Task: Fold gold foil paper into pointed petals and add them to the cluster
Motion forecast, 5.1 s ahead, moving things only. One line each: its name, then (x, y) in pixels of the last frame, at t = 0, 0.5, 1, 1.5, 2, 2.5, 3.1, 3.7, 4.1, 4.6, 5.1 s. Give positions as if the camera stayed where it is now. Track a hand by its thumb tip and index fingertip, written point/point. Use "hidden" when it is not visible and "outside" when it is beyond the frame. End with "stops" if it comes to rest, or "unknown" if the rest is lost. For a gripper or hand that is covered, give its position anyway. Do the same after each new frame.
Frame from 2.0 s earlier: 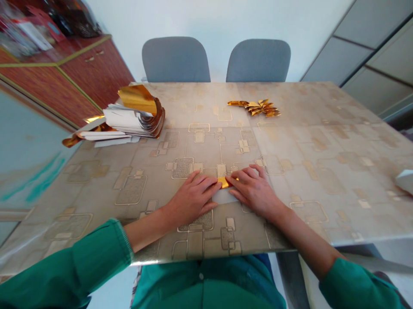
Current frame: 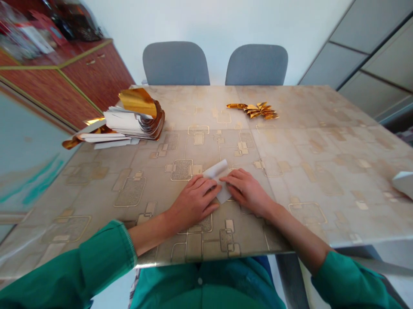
left hand: (219, 204)/(222, 190) (215, 192)/(220, 181) (215, 191)/(218, 181) (214, 194)/(220, 188) (214, 197)/(222, 189) (218, 204)/(225, 195) (223, 193)/(222, 196) (224, 188)/(219, 190) (222, 188)/(218, 190) stops
right hand: (228, 186)/(218, 182) (228, 189)/(224, 182) (228, 188)/(221, 169) (227, 189)/(224, 181) (231, 185)/(228, 175) (226, 190)/(223, 189) (227, 197)/(226, 194) (227, 196)/(229, 197) (228, 194)/(230, 198) (227, 193)/(231, 198) (227, 194)/(225, 194)

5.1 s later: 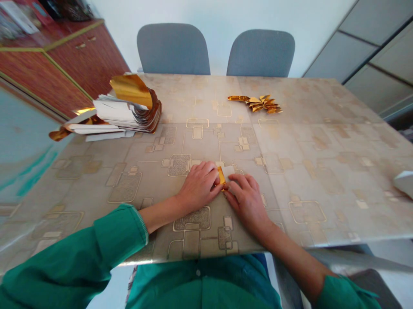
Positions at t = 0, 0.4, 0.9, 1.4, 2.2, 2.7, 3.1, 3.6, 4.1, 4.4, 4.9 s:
left hand: (222, 183)/(215, 184) (219, 182)/(212, 182) (221, 184)/(217, 181) (221, 188)/(220, 188) (217, 199)/(221, 189) (215, 208)/(222, 191) (215, 209)/(223, 191) (213, 211)/(224, 194) (215, 211)/(224, 194) (208, 200)/(219, 191) (205, 194)/(216, 190)
right hand: (226, 190)/(224, 190) (225, 190)/(225, 192) (225, 189)/(225, 185) (226, 190)/(225, 185) (228, 191)/(223, 187) (227, 187)/(228, 188) (225, 185)/(228, 185) (225, 184)/(228, 185) (228, 180)/(228, 182) (226, 184)/(227, 183) (223, 187)/(220, 187)

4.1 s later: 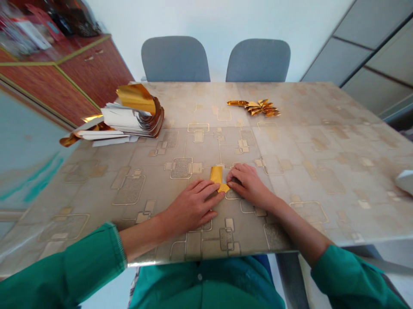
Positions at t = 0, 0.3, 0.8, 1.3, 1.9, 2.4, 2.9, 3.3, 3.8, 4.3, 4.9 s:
gold foil paper sheet: (220, 179) (221, 178) (219, 177) (214, 183) (218, 187) (218, 188) (218, 187) (217, 188) (216, 186) stops
left hand: (216, 213)/(225, 195) (209, 202)/(220, 193) (207, 196)/(217, 192) (206, 189)/(212, 186) (209, 189)/(215, 183) (215, 201)/(215, 187) (216, 194)/(213, 188) (213, 201)/(215, 189) (217, 201)/(213, 189) (216, 196)/(212, 194) (217, 190)/(212, 191)
right hand: (229, 183)/(229, 184) (227, 186)/(228, 185) (224, 189)/(221, 189) (217, 190)/(215, 179) (220, 185)/(220, 179) (221, 187)/(219, 185) (220, 203)/(219, 191) (220, 192)/(222, 192) (219, 198)/(222, 191) (224, 198)/(225, 197) (222, 192)/(227, 197)

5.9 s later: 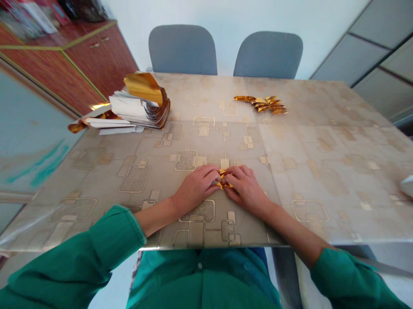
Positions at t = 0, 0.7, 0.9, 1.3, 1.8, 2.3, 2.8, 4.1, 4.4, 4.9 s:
left hand: (220, 185)/(219, 182) (220, 186)/(218, 186) (220, 186)/(219, 186) (220, 185)/(220, 182) (221, 185)/(222, 180) (219, 185)/(224, 181) (219, 178)/(224, 178) (213, 190)/(215, 187) (216, 194)/(217, 189) (221, 197)/(216, 193)
right hand: (225, 186)/(223, 184) (225, 178)/(219, 169) (226, 174)/(219, 163) (222, 180)/(218, 178) (224, 176)/(219, 174) (220, 176)/(215, 173) (226, 177)/(222, 171) (225, 194)/(221, 188) stops

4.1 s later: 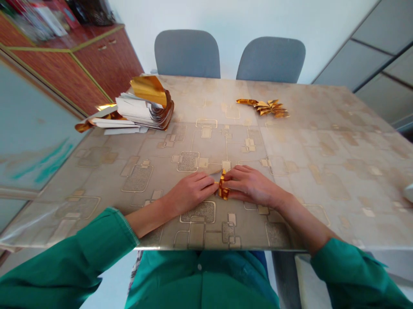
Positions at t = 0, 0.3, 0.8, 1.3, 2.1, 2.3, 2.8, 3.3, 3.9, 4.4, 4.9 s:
left hand: (214, 191)/(216, 188) (217, 196)/(217, 191) (222, 199)/(217, 194) (219, 193)/(217, 192) (211, 198)/(218, 193) (210, 200)/(219, 193) (210, 198)/(220, 193) (210, 198)/(220, 193) (214, 200)/(224, 190) stops
right hand: (226, 196)/(222, 190) (226, 198)/(223, 191) (228, 196)/(224, 192) (227, 195)/(224, 191) (225, 186)/(226, 187) (224, 186)/(227, 188) (224, 185)/(227, 188) (222, 184)/(226, 187) (233, 196)/(223, 188) (237, 199)/(224, 188) (233, 202)/(223, 191)

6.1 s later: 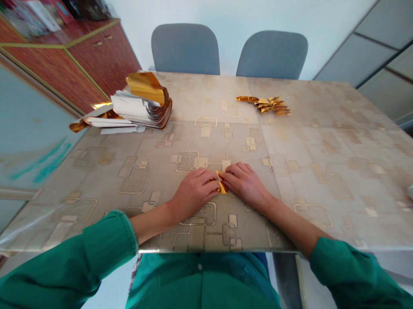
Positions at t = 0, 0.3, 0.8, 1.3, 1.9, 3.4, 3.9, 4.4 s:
gold foil paper sheet: (221, 183) (220, 184) (218, 182) (219, 183) (219, 182) (219, 181) (218, 178) (216, 176)
left hand: (221, 190)/(218, 188) (219, 189)/(221, 179) (218, 189)/(219, 176) (215, 191)/(215, 177) (217, 187)/(212, 186) (217, 191)/(216, 190) (215, 187)/(214, 185) (212, 180)/(213, 176)

